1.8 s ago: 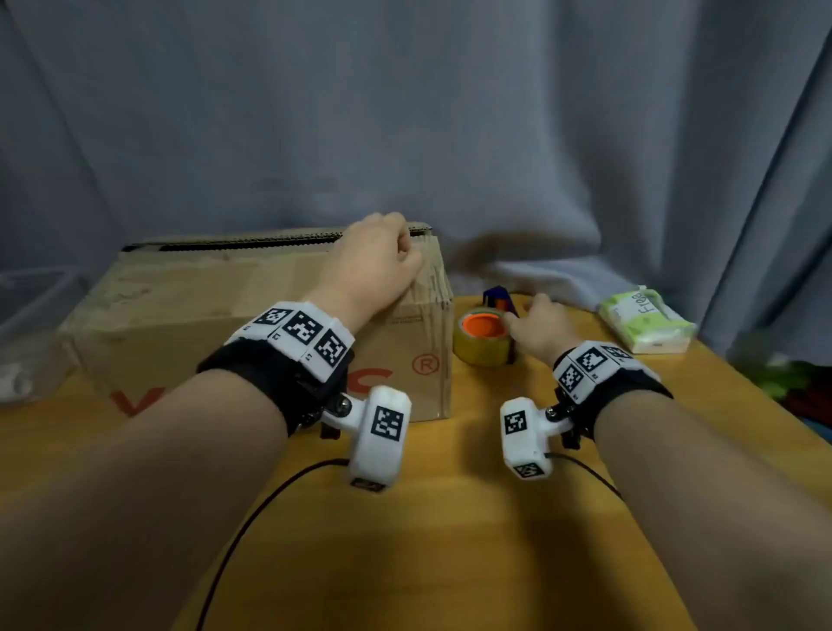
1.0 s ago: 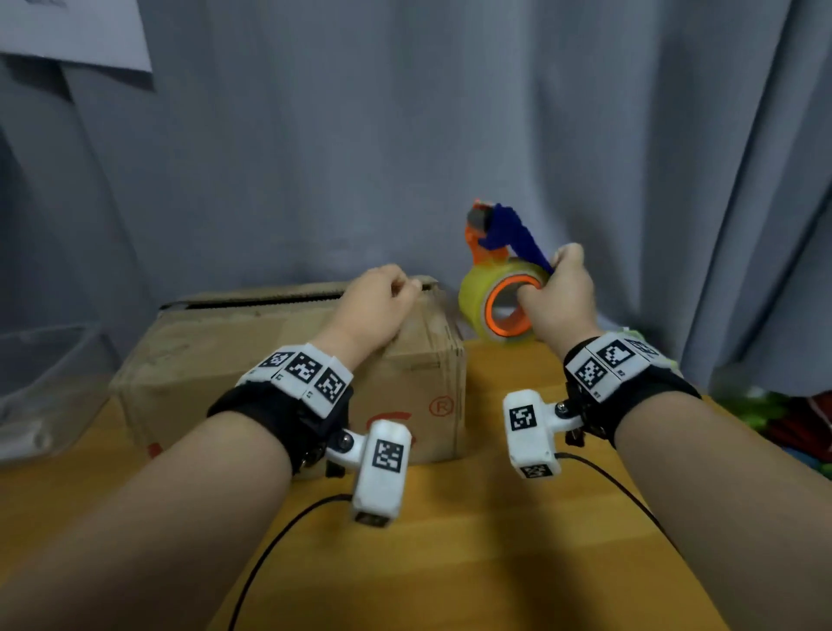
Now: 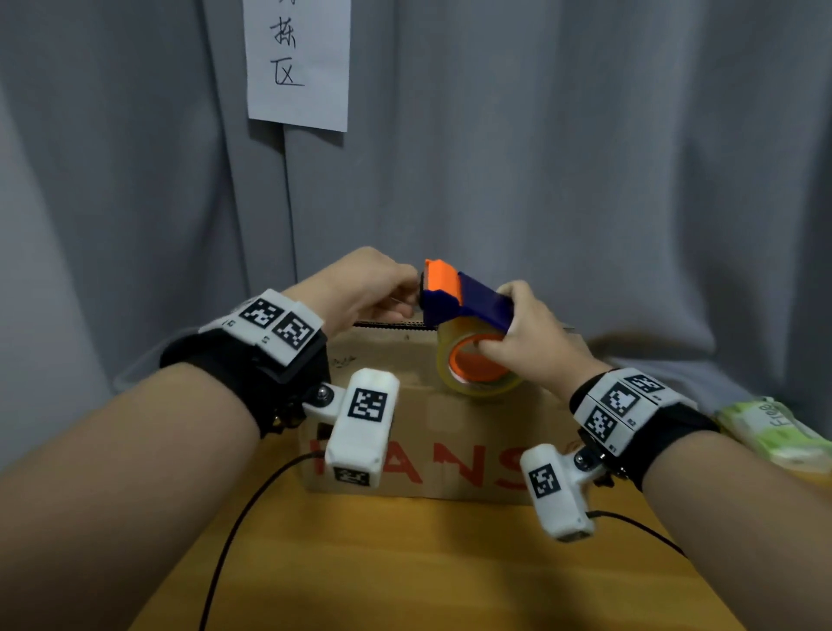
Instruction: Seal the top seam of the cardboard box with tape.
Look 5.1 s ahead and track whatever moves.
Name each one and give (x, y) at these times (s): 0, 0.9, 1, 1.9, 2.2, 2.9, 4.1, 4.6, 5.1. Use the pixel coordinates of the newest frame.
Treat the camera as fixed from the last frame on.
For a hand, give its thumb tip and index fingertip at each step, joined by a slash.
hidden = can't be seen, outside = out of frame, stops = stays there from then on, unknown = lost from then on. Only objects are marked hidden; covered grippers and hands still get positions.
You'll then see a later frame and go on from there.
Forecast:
blue and orange tape dispenser with tape roll: (471, 330) (437, 311) (427, 306) (426, 315) (456, 341) (499, 361) (450, 383) stops
left hand: (412, 283)/(417, 292) (315, 285)/(308, 297) (320, 288)/(306, 291) (371, 353)/(350, 322) (390, 384)/(362, 345) (346, 328)/(339, 335) (314, 379)/(306, 403) (320, 405)/(305, 432) (354, 420)/(327, 445)
right hand: (473, 340)/(491, 299) (421, 309)/(405, 261) (414, 306)/(398, 258) (405, 309)/(408, 272) (433, 333)/(435, 286) (477, 359)/(479, 287) (412, 376)/(404, 344) (408, 383)/(397, 351) (405, 384)/(394, 353)

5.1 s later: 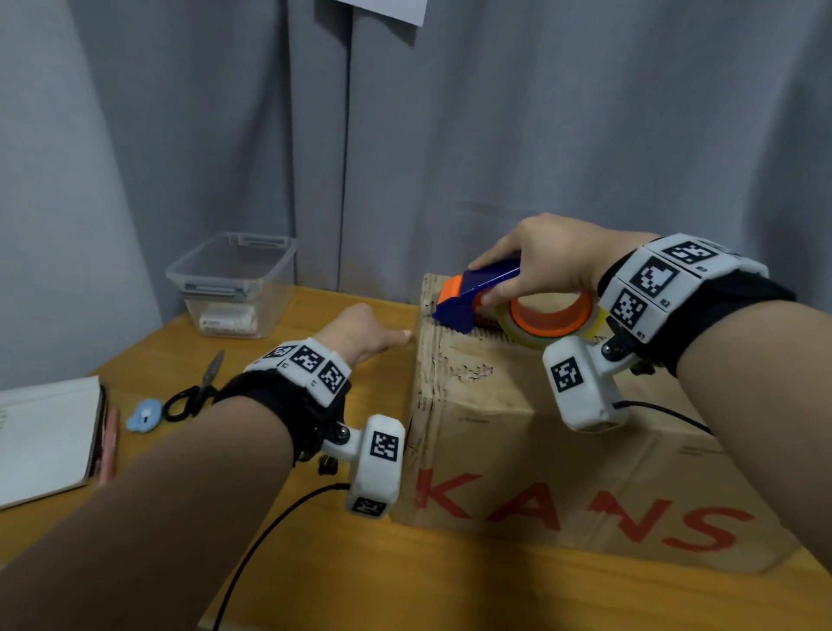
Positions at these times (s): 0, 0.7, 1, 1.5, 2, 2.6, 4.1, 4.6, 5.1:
blue and orange tape dispenser with tape roll: (523, 301) (523, 302) (519, 301) (524, 301) (519, 289) (578, 306) (535, 292) (550, 286) (572, 308)
brown cardboard box with red lettering: (582, 427) (582, 427) (582, 427) (582, 427) (582, 427) (582, 427) (545, 419) stops
left hand: (413, 330)/(384, 351) (430, 244)/(456, 272) (415, 270)/(465, 301) (453, 288)/(424, 281) (458, 332)/(447, 294) (462, 328)/(454, 279) (469, 319)/(442, 272) (484, 328)/(440, 285) (477, 327)/(438, 285)
right hand: (480, 296)/(466, 267) (477, 302)/(464, 267) (474, 304)/(461, 271) (477, 300)/(464, 267) (480, 282)/(464, 254) (542, 304)/(519, 271) (500, 272)/(490, 249) (511, 282)/(494, 244) (531, 285)/(518, 265)

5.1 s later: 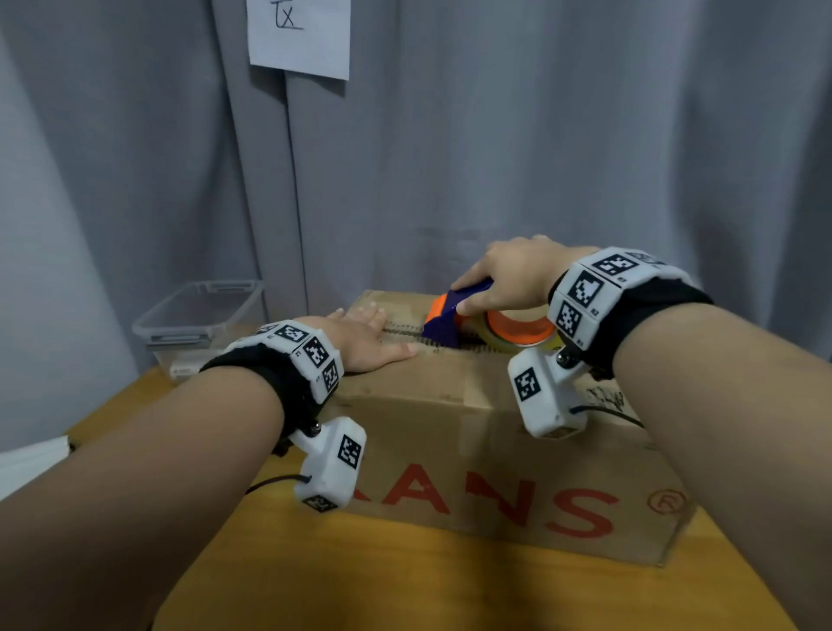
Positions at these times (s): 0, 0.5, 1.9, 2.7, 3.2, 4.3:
blue and orange tape dispenser with tape roll: (497, 317) (502, 290) (467, 307) (483, 295) (516, 312) (494, 305)
left hand: (416, 345)/(383, 310) (431, 351)/(408, 314) (396, 339)/(386, 312) (412, 342)/(388, 306) (444, 345)/(421, 317) (406, 338)/(378, 312)
right hand: (453, 301)/(446, 284) (454, 274)/(453, 262) (420, 290)/(430, 284) (430, 289)/(426, 267) (472, 283)/(462, 275) (503, 255)/(500, 260)

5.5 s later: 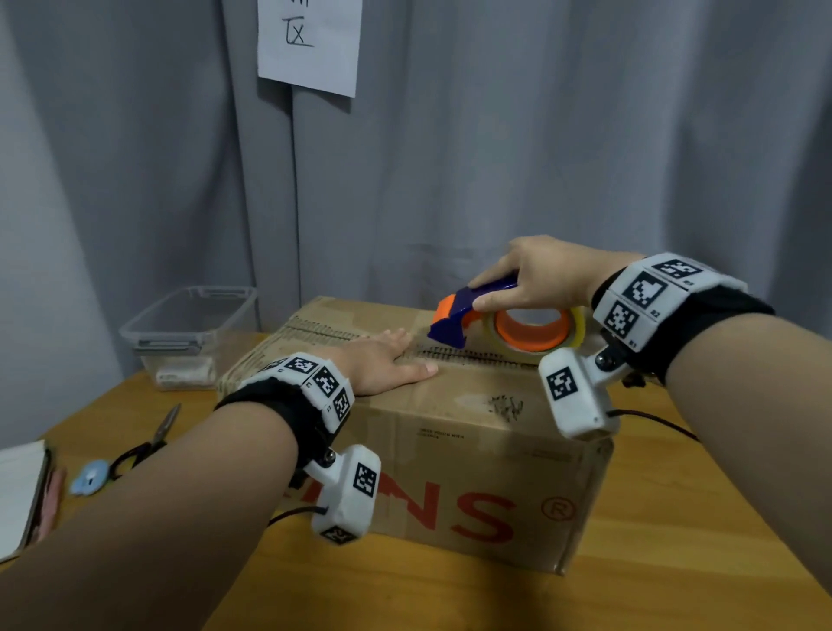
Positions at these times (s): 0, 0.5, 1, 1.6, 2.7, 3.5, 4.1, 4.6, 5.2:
blue and orange tape dispenser with tape roll: (510, 317) (531, 339) (536, 337) (562, 324) (545, 337) (548, 333) (604, 334) (622, 361) (622, 374)
brown cardboard box with red lettering: (422, 424) (422, 424) (422, 424) (422, 424) (422, 424) (432, 389) (428, 392) (431, 398) (429, 402)
left hand: (435, 367)/(412, 332) (460, 379)/(446, 348) (473, 374)/(447, 337) (472, 372)/(442, 338) (455, 374)/(436, 345) (485, 357)/(479, 326) (498, 364)/(470, 329) (548, 375)/(523, 345) (583, 431)/(531, 363)
right hand: (473, 297)/(468, 285) (489, 316)/(490, 316) (487, 312)/(491, 309) (521, 303)/(518, 297) (504, 310)/(506, 315) (497, 313)/(511, 313) (556, 317)/(547, 300) (575, 336)/(573, 321) (582, 343)/(581, 334)

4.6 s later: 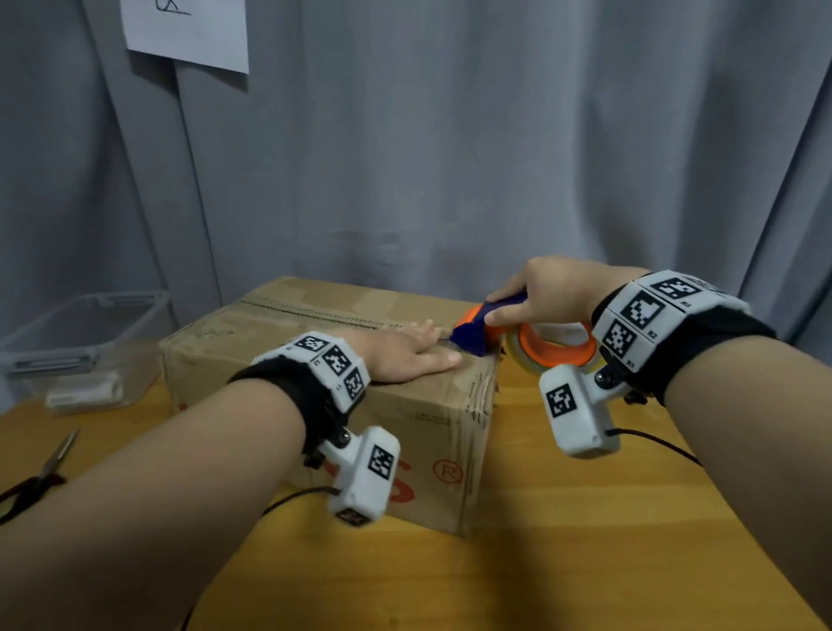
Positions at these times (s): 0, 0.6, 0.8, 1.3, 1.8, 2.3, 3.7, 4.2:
blue and orange tape dispenser with tape roll: (530, 336) (529, 349) (506, 365) (491, 345) (528, 400) (574, 410) (612, 472) (584, 518)
brown cardboard box with red lettering: (341, 393) (342, 400) (329, 420) (318, 424) (351, 434) stops
left hand: (460, 357)/(441, 328) (494, 409)/(449, 346) (442, 433)/(424, 369) (452, 406)/(430, 343) (451, 398)/(436, 346) (452, 406)/(437, 350) (450, 401)/(471, 370) (434, 415)/(461, 359)
right hand: (483, 315)/(485, 300) (487, 322)/(491, 313) (455, 338)/(459, 325) (440, 327)/(452, 316) (481, 370)/(479, 346) (525, 391)/(517, 339) (577, 448)/(558, 364) (551, 489)/(550, 403)

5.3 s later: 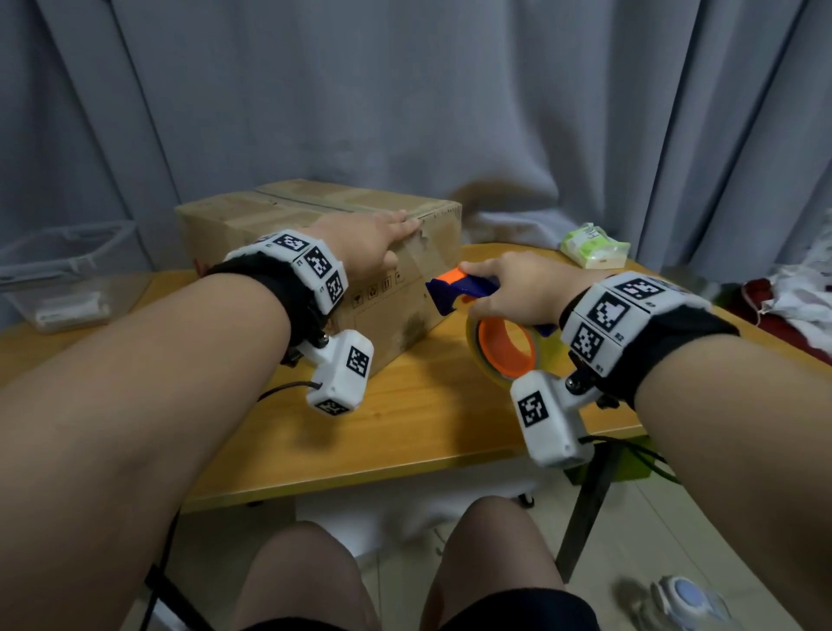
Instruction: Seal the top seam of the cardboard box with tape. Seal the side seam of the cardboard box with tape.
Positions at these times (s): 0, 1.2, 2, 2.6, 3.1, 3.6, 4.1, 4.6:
blue and orange tape dispenser with tape roll: (491, 323) (535, 343) (446, 324) (470, 277) (518, 315) (512, 293) stops
left hand: (389, 254)/(418, 214) (395, 250)/(420, 210) (393, 240)/(416, 218) (399, 239)/(419, 216) (397, 255)/(410, 241) (404, 255)/(407, 255) (421, 206)/(408, 212) (426, 216)/(412, 223)
right hand: (467, 301)/(459, 257) (492, 321)/(484, 261) (445, 317)/(459, 311) (468, 266)/(470, 269) (529, 296)/(525, 317) (463, 255)/(459, 288) (433, 267)/(440, 276) (438, 267)/(445, 281)

